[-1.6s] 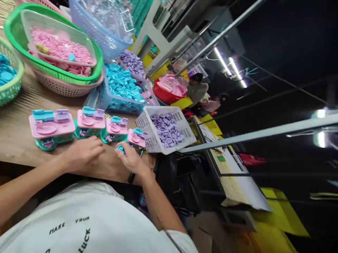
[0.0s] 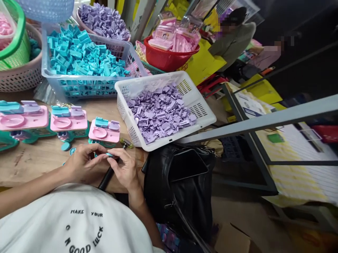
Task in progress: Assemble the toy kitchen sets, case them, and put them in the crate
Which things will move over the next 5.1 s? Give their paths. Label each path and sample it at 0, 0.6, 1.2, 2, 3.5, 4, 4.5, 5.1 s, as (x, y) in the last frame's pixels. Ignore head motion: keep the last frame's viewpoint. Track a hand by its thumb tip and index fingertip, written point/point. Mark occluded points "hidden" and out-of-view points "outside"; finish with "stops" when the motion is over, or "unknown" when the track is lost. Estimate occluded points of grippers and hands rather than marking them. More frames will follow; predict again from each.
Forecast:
blue toy disc: hidden (76, 165) (80, 167) (115, 136) hidden (112, 137) stops
left hand: (108, 155)/(107, 156) (64, 142)/(69, 139) (83, 169)/(82, 167) (115, 138)/(116, 136) (106, 142)/(112, 143) (59, 128)/(69, 124) (69, 127)/(75, 125) (51, 150)/(59, 152)
right hand: (108, 157)/(106, 154) (110, 139)/(109, 136) (110, 139)/(111, 138) (116, 139)/(115, 134) (114, 142)/(110, 138) (85, 157)/(84, 157) (77, 127)/(82, 131) (78, 155)/(80, 158)

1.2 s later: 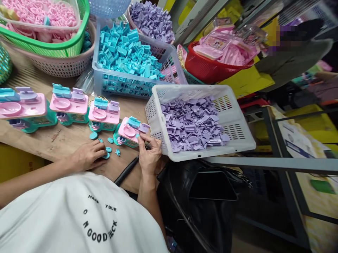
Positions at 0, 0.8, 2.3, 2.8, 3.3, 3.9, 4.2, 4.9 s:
blue toy disc: (106, 155) (147, 135) hidden (140, 136) stops
left hand: (107, 158)/(105, 156) (145, 137)/(145, 136) (136, 139)/(140, 141) (103, 116)/(110, 114) (105, 117)/(109, 116) (87, 134)/(91, 137) (93, 130)/(95, 135) (87, 138)/(90, 137)
right hand: (140, 137)/(139, 136) (148, 139)/(146, 133) (145, 141)/(140, 136) (113, 148)/(111, 148) (110, 117)/(113, 123) (104, 144)/(104, 147) (105, 138)/(103, 142) (111, 116)/(108, 120)

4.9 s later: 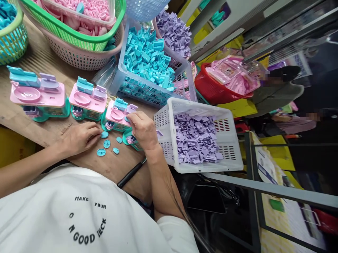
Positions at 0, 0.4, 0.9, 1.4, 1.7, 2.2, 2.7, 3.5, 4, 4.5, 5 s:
blue toy disc: (105, 135) (104, 133) (137, 117) (133, 119) (131, 120) (128, 122) stops
blue toy disc: (107, 144) (107, 144) (107, 144) (107, 144) (107, 144) (107, 144) (107, 145) (101, 141) (96, 133) (101, 104) (100, 107)
small blue toy fitting: (119, 140) (119, 140) (119, 140) (119, 140) (119, 140) (113, 129) (104, 114) (97, 106) hidden hidden hidden
left hand: (100, 136)/(102, 136) (104, 136)/(103, 135) (134, 116)/(131, 116) (129, 115)/(126, 118) (127, 120)/(126, 121) (116, 120)/(123, 117) (106, 154)/(106, 150) (100, 143)/(102, 139) (94, 132)/(94, 134) (88, 122)/(97, 113) (89, 124)/(97, 114)
right hand: (129, 118)/(123, 122) (127, 121)/(123, 121) (137, 117)/(133, 117) (132, 116)/(132, 121) (132, 121)/(130, 123) (120, 142)/(118, 145) (102, 115)/(103, 120) (98, 102)/(98, 108) (93, 143)/(90, 133) (99, 102)/(98, 101) (95, 104)/(96, 103)

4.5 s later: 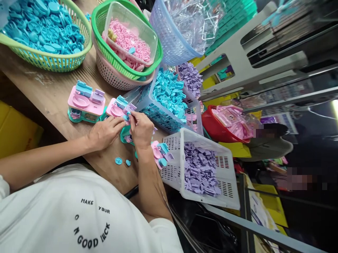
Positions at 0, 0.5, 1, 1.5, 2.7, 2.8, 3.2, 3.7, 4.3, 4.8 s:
blue toy disc: (128, 117) (126, 118) (127, 114) (127, 110) stops
blue toy disc: (118, 161) (118, 161) (118, 161) (120, 157) (89, 140) (89, 141) (85, 141) (78, 128) (88, 112) (84, 110)
small blue toy fitting: (128, 162) (128, 162) (128, 162) (127, 159) (102, 113) (96, 107) (96, 111) hidden hidden hidden
left hand: (118, 130)/(126, 124) (117, 131)/(125, 125) (119, 145)/(121, 142) (120, 158)/(118, 157) (91, 143)/(92, 138) (91, 143)/(93, 138) (90, 143)/(91, 139) (84, 130)/(86, 133) (87, 123)/(94, 120) (87, 127)/(94, 120)
right hand: (130, 115)/(128, 114) (128, 116)/(126, 115) (126, 117)/(123, 118) (128, 163)/(126, 162) (102, 116)/(98, 114) (97, 107)/(93, 107) (97, 107)/(94, 111) (90, 125)/(83, 118) (97, 109)/(97, 108) (94, 114)/(91, 113)

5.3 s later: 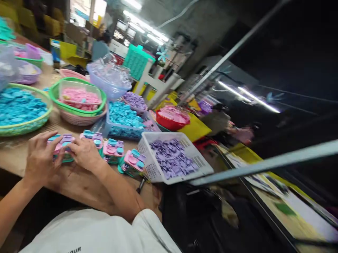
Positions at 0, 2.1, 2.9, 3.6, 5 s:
pink and teal toy kitchen set: (132, 163) (132, 163) (132, 163) (138, 164) (133, 172)
small black-handled hammer: (141, 185) (141, 185) (141, 185) (141, 185) (138, 194)
clear plastic case: hidden hidden (168, 174) (152, 204) (162, 197)
clear plastic case cover: hidden hidden (168, 159) (168, 148) (168, 148)
right hand: (71, 152)/(70, 150) (175, 130)/(175, 131) (176, 182)/(182, 163) (149, 213)/(155, 188) (135, 206)/(143, 189)

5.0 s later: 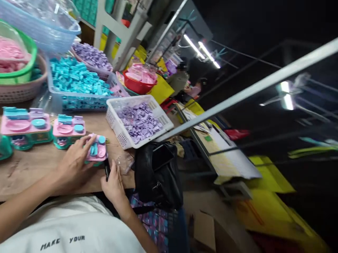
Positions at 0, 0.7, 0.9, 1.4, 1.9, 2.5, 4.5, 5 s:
pink and teal toy kitchen set: (97, 150) (103, 151) (103, 151) (103, 151) (103, 151) (103, 151) (97, 154) (98, 144)
small black-handled hammer: (107, 167) (134, 168) (127, 161) (128, 145) (124, 144) hidden hidden hidden
clear plastic case: (125, 162) (125, 162) (125, 162) (125, 162) (125, 162) (125, 162) (114, 164) (122, 164)
blue toy disc: (101, 140) (110, 140) (110, 140) (110, 140) (110, 140) (110, 140) (109, 142) (109, 144)
left hand: (94, 157)/(97, 136) (129, 136)/(131, 137) (137, 131)/(133, 133) (147, 125)/(144, 126) (142, 125)/(140, 126) (134, 135)/(132, 138) (95, 173)/(95, 142) (82, 151)/(86, 129)
right hand: (106, 178)/(112, 160) (143, 184)/(137, 171) (133, 177)/(127, 166) (124, 152)/(127, 144) (121, 156)/(117, 156) (119, 161)/(125, 151) (96, 163)/(112, 140) (109, 147)/(113, 134)

